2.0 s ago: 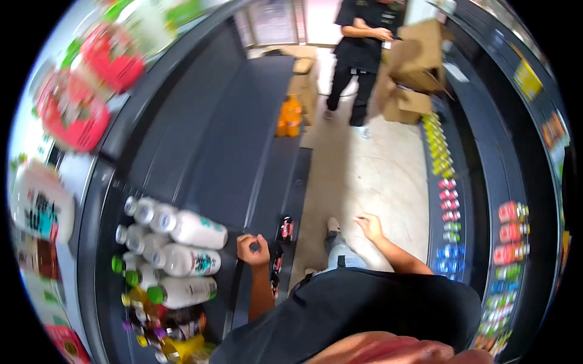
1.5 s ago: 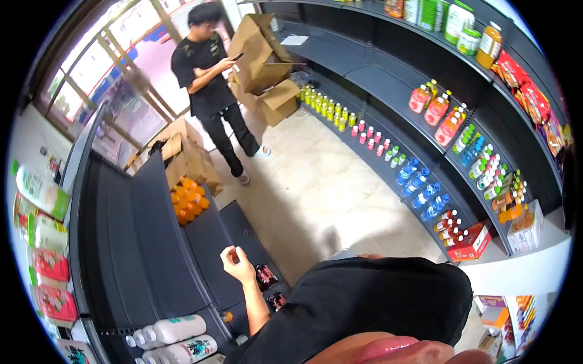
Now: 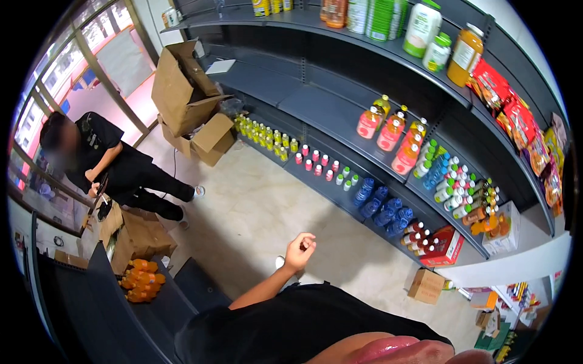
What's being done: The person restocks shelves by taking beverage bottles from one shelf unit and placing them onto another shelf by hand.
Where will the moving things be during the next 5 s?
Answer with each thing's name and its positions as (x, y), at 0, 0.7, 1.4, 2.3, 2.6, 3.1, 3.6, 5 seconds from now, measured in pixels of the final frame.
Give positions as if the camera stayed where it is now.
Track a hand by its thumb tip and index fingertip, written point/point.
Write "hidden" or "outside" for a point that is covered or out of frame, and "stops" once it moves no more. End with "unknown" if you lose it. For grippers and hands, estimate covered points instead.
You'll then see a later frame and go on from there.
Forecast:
orange tea bottle with white cap: (336, 12) (336, 12) (336, 12) (335, 23) (314, 121) (206, 247) (161, 271) outside
left hand: (315, 244)/(313, 239) (251, 177)/(249, 174) (289, 55)/(287, 51) (312, 27)/(315, 17) (301, 120)/(321, 112) (215, 233)/(223, 241) (175, 270)/(174, 279) outside
right hand: (338, 280)/(333, 281) (303, 226)/(304, 229) (314, 142)/(311, 143) (314, 18)/(334, 17) (301, 97)/(316, 107) (203, 236)/(206, 245) (165, 274)/(167, 276) outside

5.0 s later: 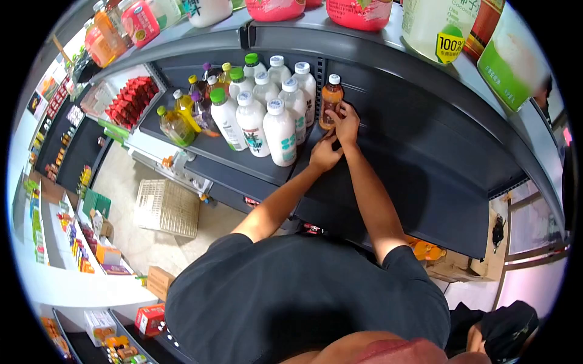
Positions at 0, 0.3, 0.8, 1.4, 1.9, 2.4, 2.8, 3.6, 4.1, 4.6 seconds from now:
left hand: (345, 149)/(339, 132) (348, 156)/(347, 142) (356, 183)/(365, 177) (255, 331)/(260, 334) (240, 316)/(243, 315) outside unknown
right hand: (328, 111)/(339, 101) (344, 129)/(356, 116) (361, 308)/(364, 306) (251, 337)/(259, 336) (176, 316)/(177, 316) (211, 363)/(215, 363) (208, 359)/(210, 359) outside unknown

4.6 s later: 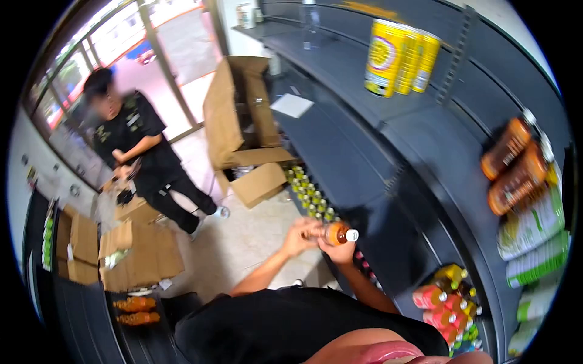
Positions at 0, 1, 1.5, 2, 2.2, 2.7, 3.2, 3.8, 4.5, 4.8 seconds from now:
orange tea bottle with white cap: (332, 234) (291, 323) outside outside outside hidden hidden hidden hidden hidden
left hand: (319, 244)/(320, 228) (303, 335)/(294, 327) outside outside outside unknown
right hand: (318, 242)/(329, 230) (291, 330)/(290, 326) outside outside outside unknown

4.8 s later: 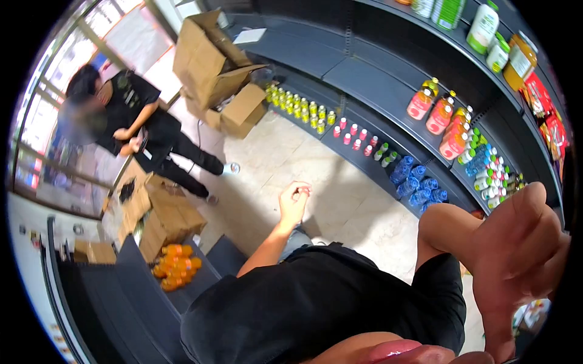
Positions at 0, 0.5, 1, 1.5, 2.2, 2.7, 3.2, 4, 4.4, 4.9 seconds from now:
orange tea bottle with white cap: hidden outside outside outside outside outside outside (325, 97) (323, 182) (291, 248)
left hand: (305, 188)/(308, 187) (304, 138)/(307, 137) (324, 82)/(327, 81) outside outside outside outside (322, 120)/(313, 112) (338, 193)/(325, 189) (311, 248)/(301, 249)
right hand: outside/(531, 303) (408, 45)/(446, 43) outside outside outside outside outside (320, 101)/(319, 105) (321, 186)/(323, 186) (293, 250)/(295, 247)

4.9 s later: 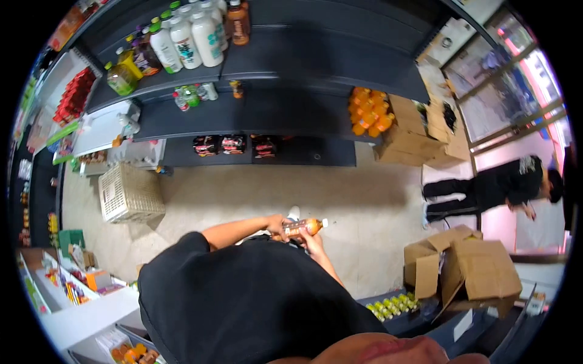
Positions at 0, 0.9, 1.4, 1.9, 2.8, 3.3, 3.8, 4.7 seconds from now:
orange tea bottle with white cap: (303, 227) (243, 33) (235, 29) (234, 32) hidden hidden hidden (237, 30)
left hand: (287, 243)/(293, 231) (238, 55)/(231, 39) (233, 48)/(226, 38) (236, 49)/(230, 39) (368, 338)/(368, 340) outside unknown
right hand: (300, 229)/(300, 229) (237, 44)/(251, 32) (233, 42)/(243, 31) (313, 219)/(319, 219) (266, 279)/(268, 278) (257, 293)/(257, 292) (294, 361)/(295, 359) unknown

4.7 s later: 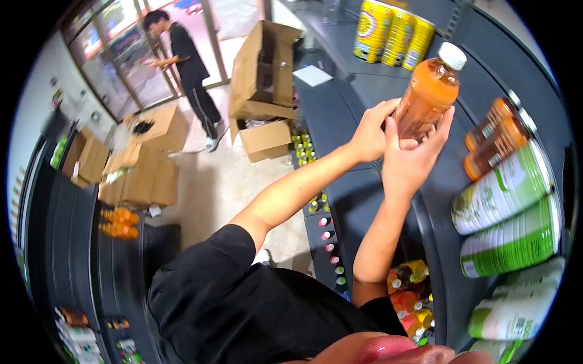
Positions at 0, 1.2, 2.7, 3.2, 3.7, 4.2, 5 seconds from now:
orange tea bottle with white cap: (426, 96) (170, 281) (75, 324) (72, 322) (73, 321) hidden hidden
left hand: (412, 143)/(410, 110) (194, 285)/(191, 283) (89, 324)/(82, 326) (91, 326)/(82, 326) (103, 306)/(99, 302) (134, 255)/(135, 252) (221, 201)/(226, 197)
right hand: (386, 122)/(447, 110) (179, 289)/(177, 287) (79, 328)/(73, 318) (79, 327)/(73, 314) (170, 291)/(168, 287) (189, 262)/(190, 257) (455, 88)/(474, 79)

